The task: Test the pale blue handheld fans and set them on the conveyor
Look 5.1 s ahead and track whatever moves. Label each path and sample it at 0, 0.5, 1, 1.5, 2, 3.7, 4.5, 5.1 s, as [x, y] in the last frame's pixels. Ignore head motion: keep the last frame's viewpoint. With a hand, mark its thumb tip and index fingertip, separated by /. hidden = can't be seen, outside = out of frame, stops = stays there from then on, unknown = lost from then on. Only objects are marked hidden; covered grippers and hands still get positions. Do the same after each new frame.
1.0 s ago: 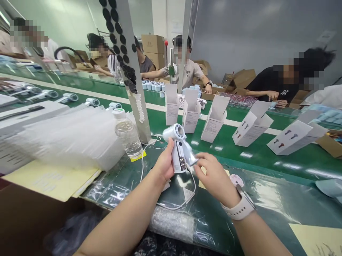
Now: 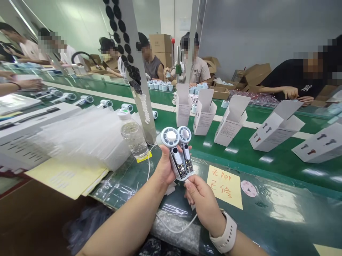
pale blue handheld fan: [174, 151] [174, 152] [173, 154] [174, 157] [178, 157] hidden [182, 158] [186, 162]
pale blue handheld fan: [186, 148] [185, 148] [187, 151] [188, 153] [188, 154] hidden [194, 156] [199, 155]
white charging cable: [177, 232] [174, 238] [177, 243] [178, 247] [195, 232] [180, 227] stops
thin metal blade: hidden hidden hidden hidden hidden hidden [209, 170] [199, 163]
left hand: [162, 144]/[180, 153] [162, 147]/[181, 155] [158, 145]/[181, 157] [158, 146]/[182, 161] [161, 149]/[185, 162] unknown
right hand: [187, 178]/[187, 190] [185, 178]/[185, 191] [183, 185]/[184, 197] [183, 193]/[182, 203] [201, 178]/[193, 195] unknown

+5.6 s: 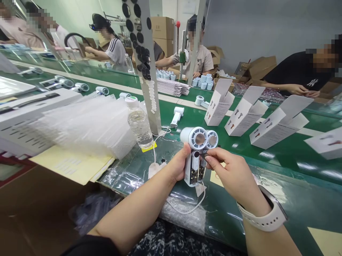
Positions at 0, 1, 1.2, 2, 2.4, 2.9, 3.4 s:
pale blue handheld fan: [194, 153] [163, 143] [163, 141] [175, 145] [177, 147] [164, 138] [180, 142]
pale blue handheld fan: [208, 146] [191, 143] [190, 134] hidden hidden [183, 134] hidden
left hand: [185, 143]/[206, 153] [158, 136]/[185, 150] [164, 136]/[188, 143] [182, 141]/[191, 146] [185, 140]/[193, 145] [162, 135]/[183, 144] [176, 135]/[188, 143]
right hand: [207, 156]/[203, 162] [210, 138]/[204, 138] [189, 140]/[189, 144] [148, 78]/[150, 74] [145, 72]/[155, 68] [181, 159]/[186, 158] [183, 167]/[186, 159]

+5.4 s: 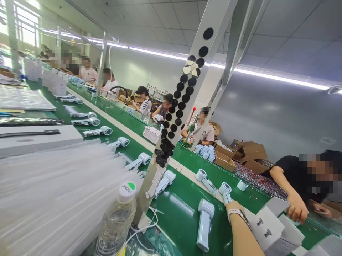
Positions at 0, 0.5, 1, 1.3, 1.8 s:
pale blue handheld fan: [226, 193] [225, 185] stops
pale blue handheld fan: [205, 222] [205, 222] outside hidden hidden
right hand: [222, 194]/[224, 191] [215, 203]/[219, 203] outside outside outside

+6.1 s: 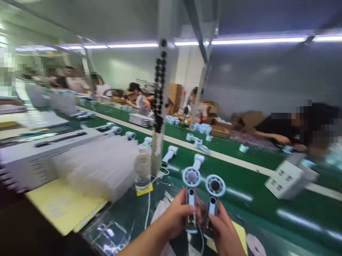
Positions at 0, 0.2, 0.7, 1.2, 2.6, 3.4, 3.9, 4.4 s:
pale blue handheld fan: [191, 196] [197, 195] [193, 195] [195, 195] [203, 198] [205, 199] [191, 187] [192, 205]
pale blue handheld fan: hidden [215, 202] [216, 205] [215, 204] [224, 209] [225, 209] [225, 202] [228, 207]
left hand: [200, 213]/[199, 199] [203, 208]/[200, 195] [200, 202]/[197, 195] [202, 202]/[198, 199] [202, 204]/[202, 192] [204, 204]/[203, 193] [192, 191]/[191, 186] [196, 199]/[187, 180]

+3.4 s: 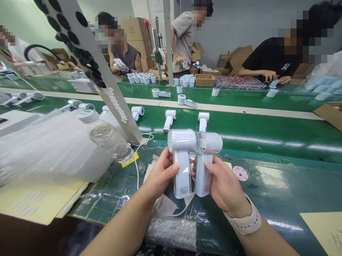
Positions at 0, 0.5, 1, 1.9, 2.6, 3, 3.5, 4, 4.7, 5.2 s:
pale blue handheld fan: [182, 159] [169, 149] [176, 163] [167, 168] stops
pale blue handheld fan: [206, 160] [207, 152] [209, 158] hidden [198, 174] [198, 180] [220, 164] [200, 156] [211, 158] [207, 153]
left hand: [182, 164]/[183, 151] [172, 152]/[171, 147] [180, 156]/[169, 142] [73, 201]/[84, 197] [127, 194]/[123, 198] [178, 207]/[171, 210] [176, 204]/[169, 207] [170, 207]/[166, 211] [163, 201]/[159, 207] [61, 197]/[59, 203]
right hand: [204, 159]/[198, 156] [198, 160]/[204, 150] [209, 165]/[200, 155] unknown

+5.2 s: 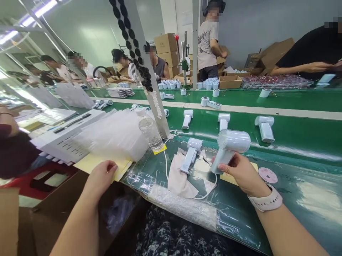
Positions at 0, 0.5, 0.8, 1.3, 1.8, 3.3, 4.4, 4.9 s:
pale blue handheld fan: [229, 148] [239, 158] [249, 150] [210, 157] [196, 146] [136, 174] [142, 163] [158, 162]
pale blue handheld fan: [265, 128] [265, 128] [265, 128] [265, 128] [281, 128] [233, 148] stops
pale blue handheld fan: [224, 122] [224, 122] [224, 122] [224, 122] [224, 122] [216, 153] [211, 157] [211, 157]
left hand: [116, 167]/[114, 171] [136, 161]/[135, 163] [198, 156]/[199, 156] [210, 152]/[222, 158] [196, 137]/[203, 143] [157, 173]/[149, 169] [152, 167]/[151, 160] [165, 167]/[166, 158]
right hand: [216, 164]/[217, 158] [217, 161]/[219, 153] [220, 158]/[222, 156] [211, 166]/[206, 175] [269, 135]/[270, 138] [224, 170]/[228, 161] [228, 170]/[231, 162] [228, 170]/[232, 161]

